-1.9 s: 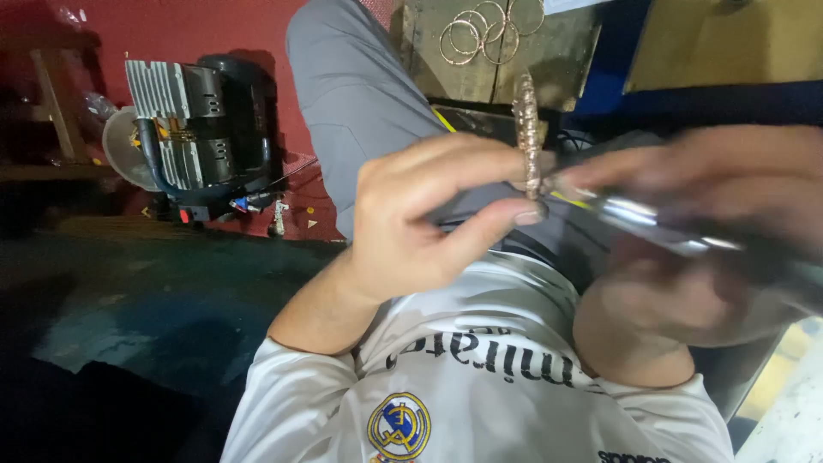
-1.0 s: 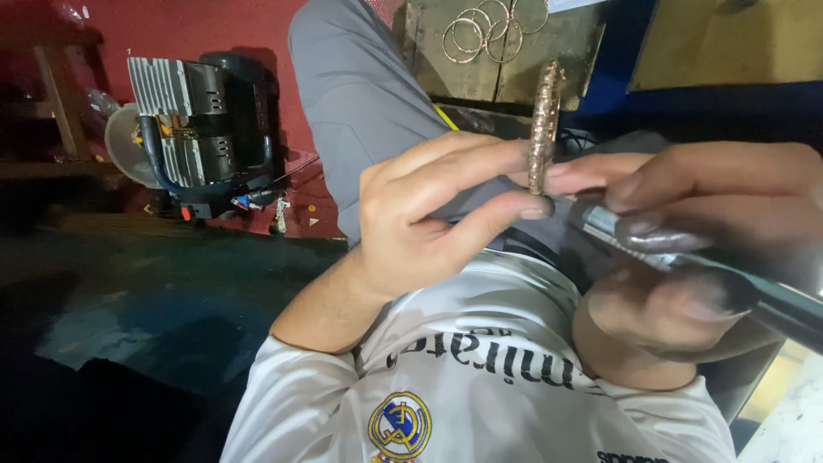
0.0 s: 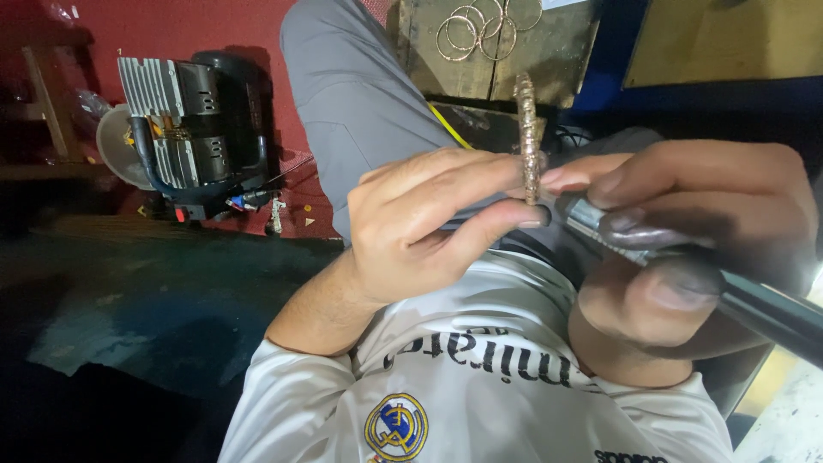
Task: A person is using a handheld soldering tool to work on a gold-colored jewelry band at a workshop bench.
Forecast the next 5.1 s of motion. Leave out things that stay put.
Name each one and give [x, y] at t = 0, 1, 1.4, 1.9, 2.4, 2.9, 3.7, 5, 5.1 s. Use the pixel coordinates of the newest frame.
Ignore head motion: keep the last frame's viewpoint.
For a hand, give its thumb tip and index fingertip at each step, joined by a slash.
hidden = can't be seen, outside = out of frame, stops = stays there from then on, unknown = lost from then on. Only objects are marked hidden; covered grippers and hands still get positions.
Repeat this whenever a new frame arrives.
gold patterned bangle: [529, 136] [497, 153] [486, 152] [487, 150] [490, 150] [478, 155] [483, 147] [513, 134] [514, 133]
silver handheld pen tool: [701, 274] [784, 306] [781, 315] [749, 298] [743, 290] [754, 305] [741, 294] stops
left hand: [534, 209]/[522, 180] [554, 210]/[526, 183] [546, 203]/[515, 181] [545, 200]/[513, 178] [550, 196]/[518, 174] [539, 200]/[513, 179] [535, 201]/[513, 179] [530, 205]/[520, 178] [528, 205]/[522, 181]
right hand: [685, 270]/[631, 211] [706, 276]/[646, 198] [687, 280]/[632, 205] [694, 280]/[634, 201] [689, 275]/[632, 199] [677, 269]/[640, 202] [674, 272]/[628, 199] [706, 273]/[628, 216] [709, 278]/[627, 213]

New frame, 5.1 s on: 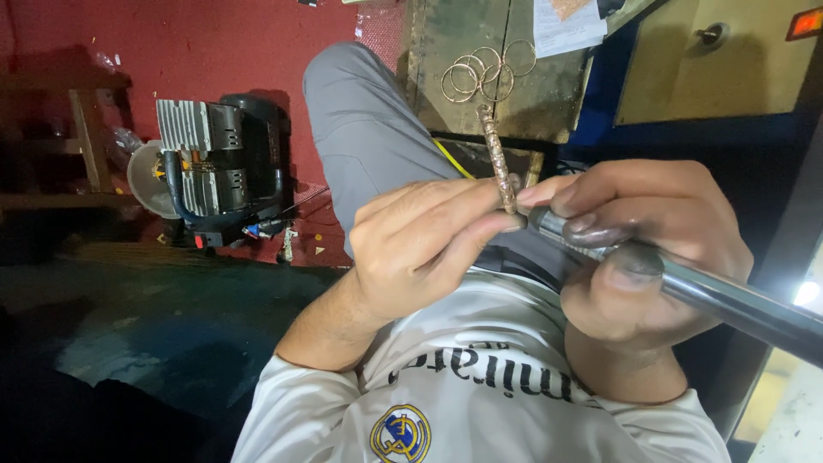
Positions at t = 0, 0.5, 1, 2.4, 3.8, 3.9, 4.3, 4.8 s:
gold patterned bangle: [496, 158] [500, 165] [499, 166] [490, 168] [477, 172] [477, 169] [478, 167] [485, 165]
silver handheld pen tool: [675, 277] [678, 281] [678, 281] [678, 275] [692, 286] [688, 281] [718, 295] [711, 283]
right hand: [636, 260]/[590, 222] [624, 265]/[589, 218] [623, 264]/[592, 214] [613, 254]/[586, 211] [603, 249]/[571, 219] [617, 255]/[581, 216] [613, 246]/[572, 216] [626, 249]/[581, 216]

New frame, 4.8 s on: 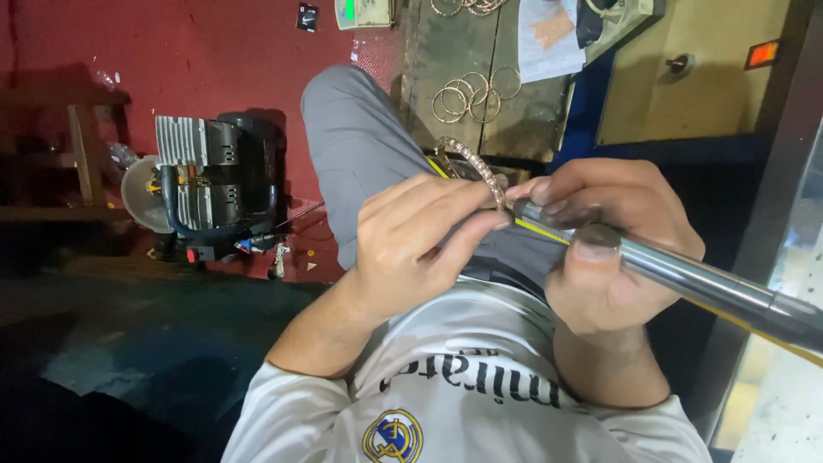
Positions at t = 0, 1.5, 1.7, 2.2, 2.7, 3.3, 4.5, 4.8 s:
gold patterned bangle: [471, 171] [472, 149] [459, 152] [455, 157] [448, 171] [456, 167] [440, 173] [447, 167]
silver handheld pen tool: [666, 269] [711, 251] [701, 239] [645, 274] [651, 282] [636, 273] [630, 280] [633, 269]
left hand: [505, 215]/[491, 199] [461, 210]/[455, 173] [469, 217]/[452, 179] [487, 206]/[471, 180] [491, 208]/[471, 194] [485, 207]/[470, 189] [482, 209]/[464, 194] [483, 209]/[467, 188]
right hand: [591, 236]/[557, 215] [702, 264]/[696, 211] [652, 202]/[656, 163] [575, 263]/[561, 222] [554, 249]/[552, 217] [549, 244]/[542, 218] [539, 249]/[538, 220] [553, 243]/[545, 224]

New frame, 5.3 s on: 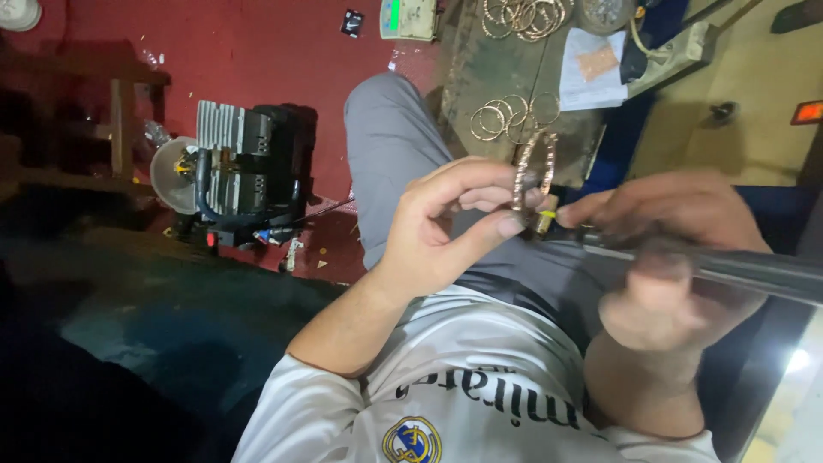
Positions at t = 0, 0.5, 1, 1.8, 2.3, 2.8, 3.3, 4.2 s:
gold patterned bangle: [535, 174] [538, 174] [525, 162] [523, 175] [515, 172] [498, 190] stops
silver handheld pen tool: [707, 264] [726, 298] [720, 276] [728, 305] [691, 278] [733, 305] [701, 290] [694, 294]
left hand: [521, 221]/[522, 183] [541, 225]/[539, 194] [527, 218]/[523, 183] [528, 219]/[522, 197] [537, 221]/[521, 196] [535, 224]/[513, 205] [541, 223]/[521, 204] [539, 219]/[518, 202]
right hand: [652, 253]/[622, 227] [659, 267]/[617, 238] [645, 240]/[612, 220] [624, 254]/[600, 236] [628, 251]/[607, 227] [634, 267]/[595, 228] [631, 256]/[606, 230] [627, 256]/[597, 232]

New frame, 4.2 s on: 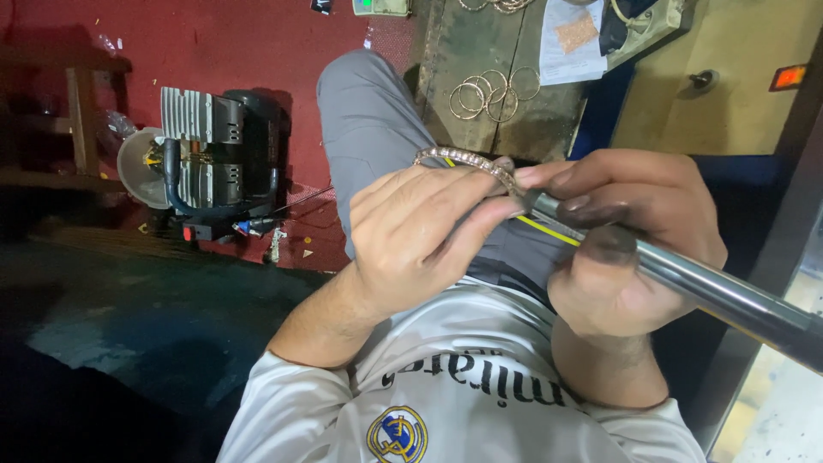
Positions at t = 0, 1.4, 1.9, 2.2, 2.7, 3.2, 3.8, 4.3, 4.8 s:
gold patterned bangle: [471, 170] [478, 158] [487, 156] [486, 155] [491, 157] [488, 159] [476, 165] [482, 162] [475, 164]
silver handheld pen tool: [675, 273] [648, 256] [651, 259] [641, 262] [638, 258] [633, 256] [625, 250] [620, 247] [618, 245]
left hand: [518, 199]/[496, 183] [511, 208]/[494, 186] [506, 210]/[492, 188] [503, 210]/[490, 189] [503, 212]/[496, 187] stops
right hand: [606, 236]/[577, 210] [596, 251]/[580, 219] [603, 229]/[581, 215] [592, 250]/[575, 219] [595, 243]/[577, 216] [593, 242]/[576, 215] [588, 240]/[571, 210] [586, 238]/[571, 211] [586, 229]/[574, 212]

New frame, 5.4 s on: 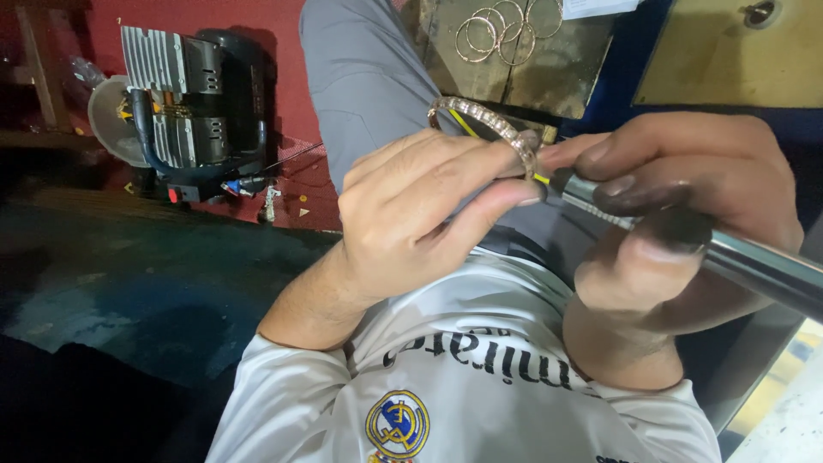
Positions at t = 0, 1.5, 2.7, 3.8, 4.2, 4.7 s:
gold patterned bangle: [486, 131] [517, 122] [532, 106] [515, 116] [505, 125] [493, 129]
silver handheld pen tool: [697, 244] [744, 249] [746, 252] [725, 251] [731, 251] [737, 254]
left hand: [537, 190]/[514, 159] [531, 193]/[522, 161] [534, 178]/[530, 145] [533, 185]/[520, 149] stops
right hand: [666, 228]/[623, 190] [727, 251]/[674, 187] [663, 224]/[631, 193] [640, 217]/[616, 191] [641, 213]/[617, 181] [649, 209]/[617, 183]

